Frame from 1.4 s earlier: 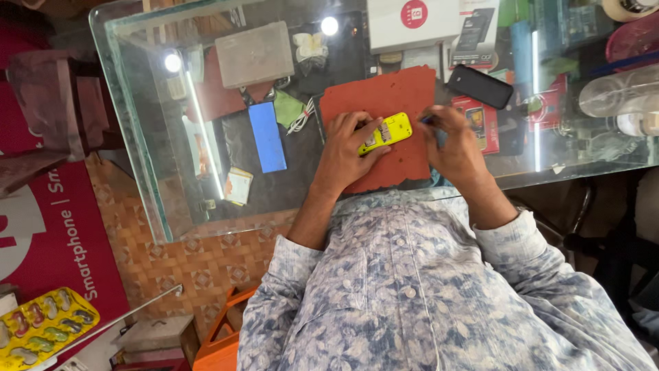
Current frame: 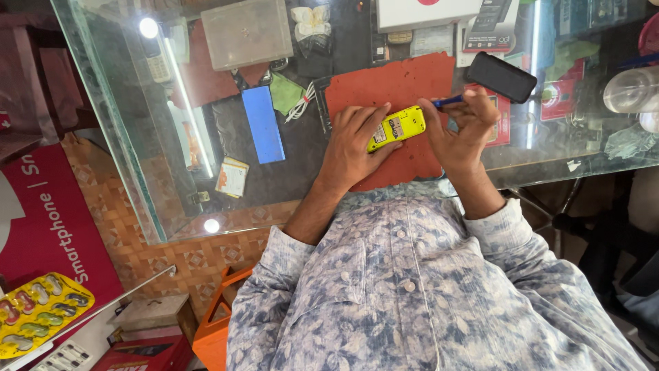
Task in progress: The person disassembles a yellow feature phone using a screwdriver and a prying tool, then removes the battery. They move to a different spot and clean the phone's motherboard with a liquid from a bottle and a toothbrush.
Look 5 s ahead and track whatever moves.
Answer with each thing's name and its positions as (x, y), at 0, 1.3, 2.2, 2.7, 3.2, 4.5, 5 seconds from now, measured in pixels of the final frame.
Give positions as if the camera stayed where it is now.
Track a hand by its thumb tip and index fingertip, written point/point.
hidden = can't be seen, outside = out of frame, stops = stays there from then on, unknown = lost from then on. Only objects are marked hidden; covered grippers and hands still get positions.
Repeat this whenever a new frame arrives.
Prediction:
blue screwdriver: (448, 102) (424, 110) (451, 94) (426, 98) (410, 108) (418, 104) (410, 111)
right hand: (426, 104)/(467, 94) (423, 124)/(434, 108) (440, 102)/(479, 77) (417, 108)/(446, 88) (409, 110)/(423, 97) (404, 108)/(430, 90) (414, 117)/(421, 104)

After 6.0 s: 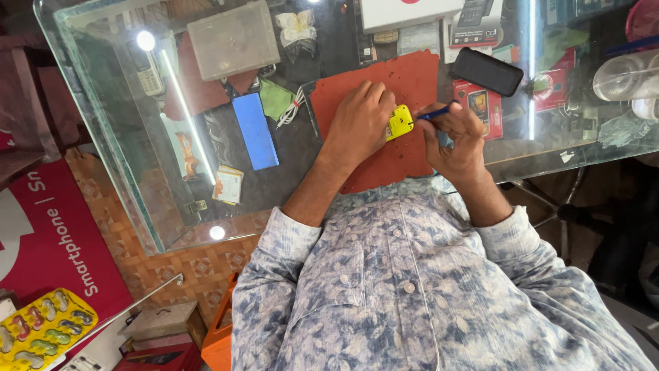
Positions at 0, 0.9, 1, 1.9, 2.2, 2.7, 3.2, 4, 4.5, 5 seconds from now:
yellow feature phone: (392, 125) (385, 128) (386, 127) (385, 127) (383, 128) (383, 122) (373, 112) (339, 114) (354, 117) (365, 105)
blue screwdriver: (433, 113) (419, 123) (423, 118) (428, 111) (388, 172) (389, 183) (410, 111) (393, 102) (478, 63) (448, 76)
left hand: (383, 114)/(384, 107) (398, 142)/(384, 112) (396, 143)/(383, 112) (395, 144)/(382, 112) (395, 142)/(383, 113) (385, 133)/(374, 122) (381, 126)/(367, 98) (327, 113)/(344, 111) (352, 116)/(351, 118) (350, 123)/(357, 94)
right hand: (426, 122)/(455, 107) (422, 128)/(429, 121) (412, 121)/(437, 104) (414, 118)/(438, 90) (414, 141)/(409, 123) (405, 177)/(399, 169) (422, 120)/(414, 94) (393, 103)/(393, 98) (480, 75)/(486, 69) (452, 94)/(453, 82)

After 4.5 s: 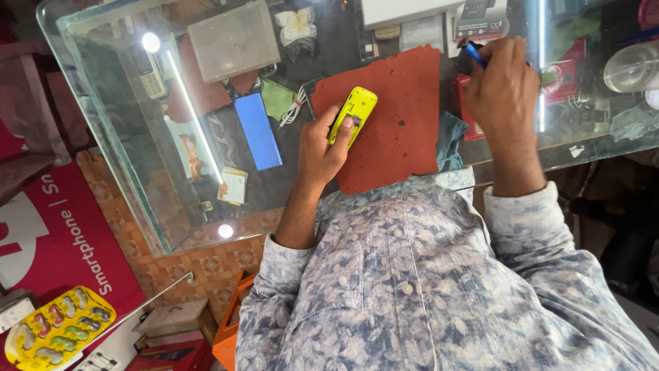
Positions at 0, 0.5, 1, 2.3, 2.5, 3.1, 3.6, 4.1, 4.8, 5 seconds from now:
yellow feature phone: (352, 116) (363, 103) (367, 106) (364, 110) (357, 113) (362, 121) (370, 116) (341, 119) (351, 120) (354, 122)
blue screwdriver: (477, 56) (445, 71) (406, 115) (481, 73) (472, 77) (450, 95) stops
metal prying tool: hidden hidden hidden hidden hidden hidden hidden (504, 84) (430, 97) (448, 124)
left hand: (350, 116)/(349, 117) (348, 122)/(354, 94) (357, 124)/(358, 94) (354, 116)/(375, 99) (337, 105)/(372, 89) (368, 129)/(347, 75) (381, 130)/(354, 75) (356, 123)/(321, 85) (366, 124)/(336, 100) (370, 125)/(339, 103)
right hand: (480, 68)/(485, 62) (451, 89)/(451, 77) (409, 123)/(406, 109) (488, 81)/(496, 65) (471, 91)/(478, 81) outside outside (525, 90)/(526, 95) (442, 114)/(426, 127) (424, 123)/(417, 120)

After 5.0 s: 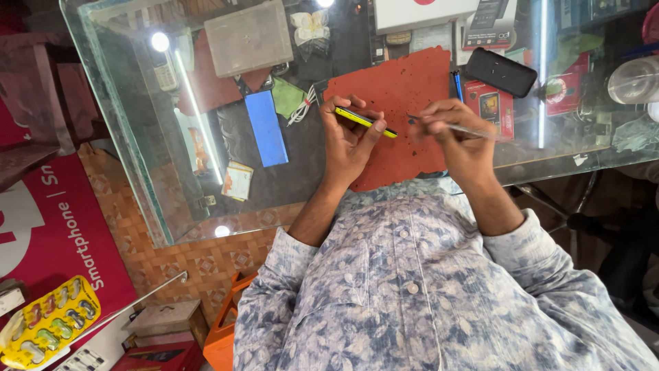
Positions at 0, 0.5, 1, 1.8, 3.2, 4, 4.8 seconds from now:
metal prying tool: (458, 128) (464, 139) (457, 141) (440, 166) (452, 159) (457, 117) (460, 152)
left hand: (380, 125)/(350, 102) (383, 124)/(353, 103) (386, 128)/(356, 107) (384, 125)/(352, 106) (400, 137)/(370, 109) (397, 136)/(376, 109) (401, 140)/(371, 107)
right hand: (434, 125)/(428, 123) (416, 134)/(422, 133) (410, 137)/(417, 135) (407, 135)/(408, 136) (393, 137)/(408, 136) (400, 126)/(408, 123) (398, 136)/(412, 136)

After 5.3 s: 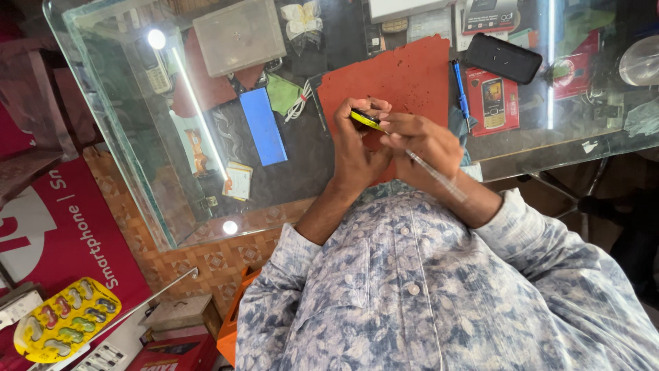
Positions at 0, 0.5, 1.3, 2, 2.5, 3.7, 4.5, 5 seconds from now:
yellow feature phone: (368, 121) (370, 127) (363, 124) (383, 130) (393, 143) (403, 137) (397, 138) (396, 139)
metal prying tool: (432, 173) (444, 118) (463, 123) (428, 165) (478, 138) hidden hidden (473, 140)
left hand: (399, 135)/(364, 103) (399, 135)/(366, 107) (370, 126)/(346, 97) (398, 151)/(378, 107) (408, 143)/(393, 124) (417, 132)/(406, 115) (410, 141)/(395, 113) (409, 142)/(381, 127)
right hand: (384, 133)/(399, 138) (394, 128)/(405, 122) (409, 116)/(410, 112) (396, 148)/(398, 129) (424, 138)/(430, 133) (426, 146)/(420, 144) (415, 140)/(415, 138) (417, 140)/(423, 135)

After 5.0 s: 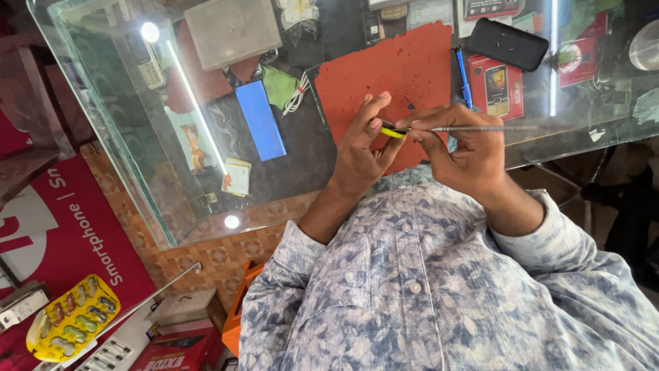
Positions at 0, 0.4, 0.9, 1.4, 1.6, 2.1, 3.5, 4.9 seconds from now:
yellow feature phone: (392, 131) (392, 132) (394, 134) (394, 134) (395, 134) (390, 133) (377, 124) (358, 129)
metal prying tool: (472, 129) (434, 200) (481, 168) (476, 177) (479, 175) (453, 111) (451, 196) (445, 122)
left hand: (406, 133)/(376, 118) (406, 131)/(386, 121) (413, 130)/(383, 121) (413, 131)/(384, 121) (414, 130)/(387, 123) (406, 137)/(377, 123) (393, 129)/(363, 125) (358, 134)/(341, 125)
right hand: (414, 131)/(420, 126) (416, 141)/(410, 135) (413, 139)/(420, 137) (414, 140)/(419, 139) (416, 141)/(418, 140) (411, 129)/(409, 125) (408, 135)/(401, 135) (388, 130)/(395, 127)

